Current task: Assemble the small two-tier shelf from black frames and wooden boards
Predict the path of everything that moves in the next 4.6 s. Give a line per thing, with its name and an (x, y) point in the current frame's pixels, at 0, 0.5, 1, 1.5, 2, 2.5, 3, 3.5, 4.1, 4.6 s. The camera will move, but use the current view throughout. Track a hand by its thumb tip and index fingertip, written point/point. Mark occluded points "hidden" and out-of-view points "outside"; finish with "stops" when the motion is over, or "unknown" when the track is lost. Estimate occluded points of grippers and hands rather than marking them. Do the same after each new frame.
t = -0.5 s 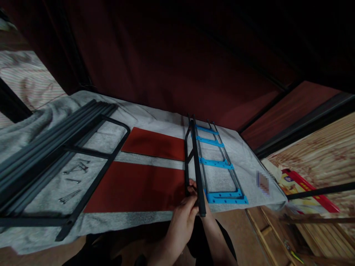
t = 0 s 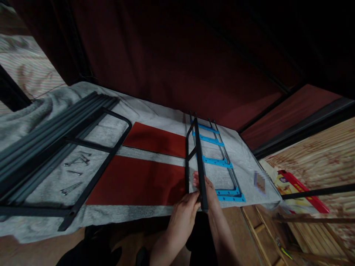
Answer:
black metal side frame: (195, 160) (194, 158) (195, 160) (193, 159) (193, 157) (191, 159) (181, 167) (208, 168) (199, 161) (195, 159)
left hand: (197, 204)/(205, 194) (192, 206)/(197, 193) (176, 190)/(179, 187) (170, 186)/(175, 184) (172, 187)/(176, 187) (175, 179)/(179, 173) (174, 182)/(176, 178) (183, 181)/(185, 180) (173, 184)/(174, 183) (171, 185)/(172, 183)
right hand: (199, 177)/(196, 174) (199, 176)/(199, 170) (205, 174)/(204, 172) (202, 171)/(202, 170) (200, 171)/(200, 168) (182, 193)/(184, 173) (198, 206)/(199, 187) (231, 187)/(226, 178) (205, 168)/(204, 165) (199, 162)/(200, 162)

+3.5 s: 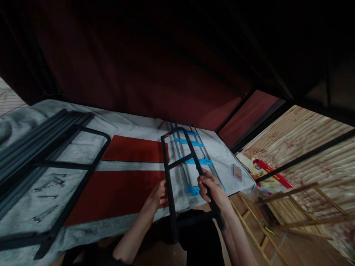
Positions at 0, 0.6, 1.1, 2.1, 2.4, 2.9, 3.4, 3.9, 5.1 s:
black metal side frame: (184, 167) (178, 163) (174, 161) stops
left hand: (164, 182)/(168, 182) (156, 187)/(158, 186) (154, 188)/(156, 187) (180, 208)/(179, 194) (177, 206)/(179, 194) (175, 204)/(178, 193) (162, 196)/(167, 191) (169, 202)/(173, 192) (174, 199)/(175, 199)
right hand: (201, 178)/(199, 172) (182, 167)/(183, 166) (177, 163)/(179, 164) (182, 167)/(184, 166) (181, 164)/(182, 164) (180, 164)/(181, 164) (182, 164)/(183, 164) (181, 164)/(182, 164) (179, 191)/(174, 187)

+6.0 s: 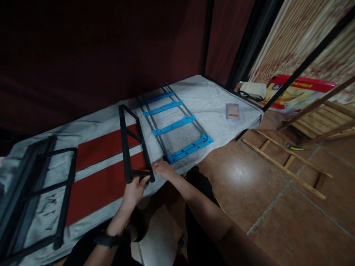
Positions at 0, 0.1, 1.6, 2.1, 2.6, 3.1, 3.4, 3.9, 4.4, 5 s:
long metal screw: hidden hidden hidden (40, 211) (125, 204) (152, 174) (157, 174) (154, 172) (155, 174) hidden
right hand: (155, 169)/(150, 169) (155, 169)/(151, 169) (45, 213)/(48, 213) (46, 211)/(46, 211) (120, 203)/(128, 198) (155, 171)/(156, 171) (159, 172)/(156, 173) (158, 170)/(153, 174) (158, 174)/(153, 176) (160, 178)/(155, 177)

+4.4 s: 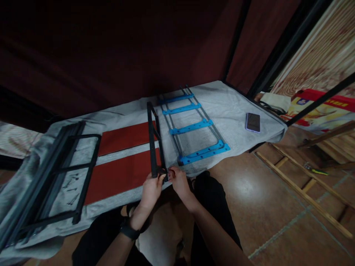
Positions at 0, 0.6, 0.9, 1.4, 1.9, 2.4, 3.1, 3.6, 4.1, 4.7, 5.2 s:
black metal side frame: (155, 139) (150, 141) (153, 141) (156, 139) (158, 137) (155, 137) (161, 139) (157, 136) (155, 135) (165, 135) (164, 134)
left hand: (163, 175)/(163, 173) (161, 176)/(163, 172) (162, 176)/(163, 174) (163, 177)/(164, 173) (163, 178)/(165, 171) (158, 187)/(158, 174) (167, 180)/(167, 171) (166, 175)/(168, 167) (163, 171)/(163, 166) (154, 180)/(156, 171) (156, 181)/(155, 165)
right hand: (171, 172)/(166, 173) (173, 176)/(168, 174) (174, 174)/(169, 174) (174, 173)/(168, 173) (174, 175)/(167, 174) (172, 174)/(166, 172) (173, 177)/(170, 180) (169, 177)/(170, 177) (168, 174)/(167, 172) (171, 174)/(171, 178) (171, 174)/(169, 175)

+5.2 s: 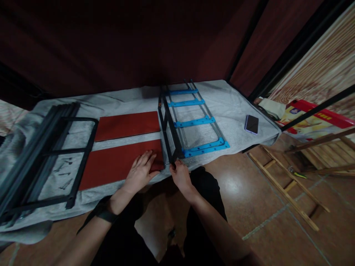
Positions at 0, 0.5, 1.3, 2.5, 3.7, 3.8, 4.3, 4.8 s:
left hand: (157, 171)/(157, 155) (157, 172)/(161, 148) (156, 170)/(166, 154) (156, 166)/(164, 149) (156, 171)/(157, 150) (159, 170)/(156, 157) (153, 165)/(153, 166) (154, 165)/(156, 165)

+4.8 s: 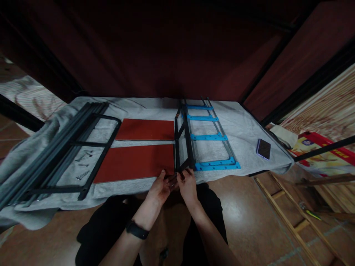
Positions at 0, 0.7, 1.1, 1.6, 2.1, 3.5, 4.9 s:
black metal side frame: (183, 136) (186, 137) (179, 137) (165, 138) (168, 137) (182, 137) (170, 138)

